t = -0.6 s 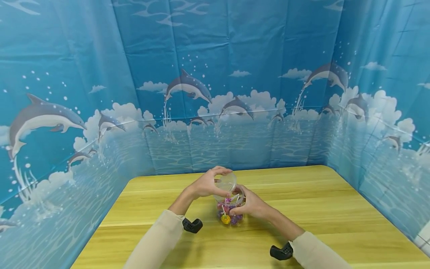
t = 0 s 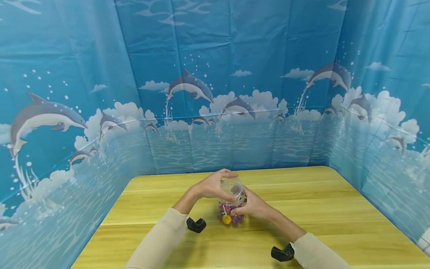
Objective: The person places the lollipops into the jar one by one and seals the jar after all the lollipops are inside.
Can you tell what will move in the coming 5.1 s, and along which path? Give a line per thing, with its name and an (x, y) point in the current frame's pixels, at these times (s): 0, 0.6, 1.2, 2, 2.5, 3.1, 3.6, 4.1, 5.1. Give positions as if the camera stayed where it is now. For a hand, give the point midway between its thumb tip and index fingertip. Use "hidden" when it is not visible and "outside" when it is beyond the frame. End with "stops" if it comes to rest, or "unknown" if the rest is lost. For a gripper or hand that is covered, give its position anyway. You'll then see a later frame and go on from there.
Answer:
left hand: (244, 187) (246, 192) (246, 192) (240, 189) (236, 188) stops

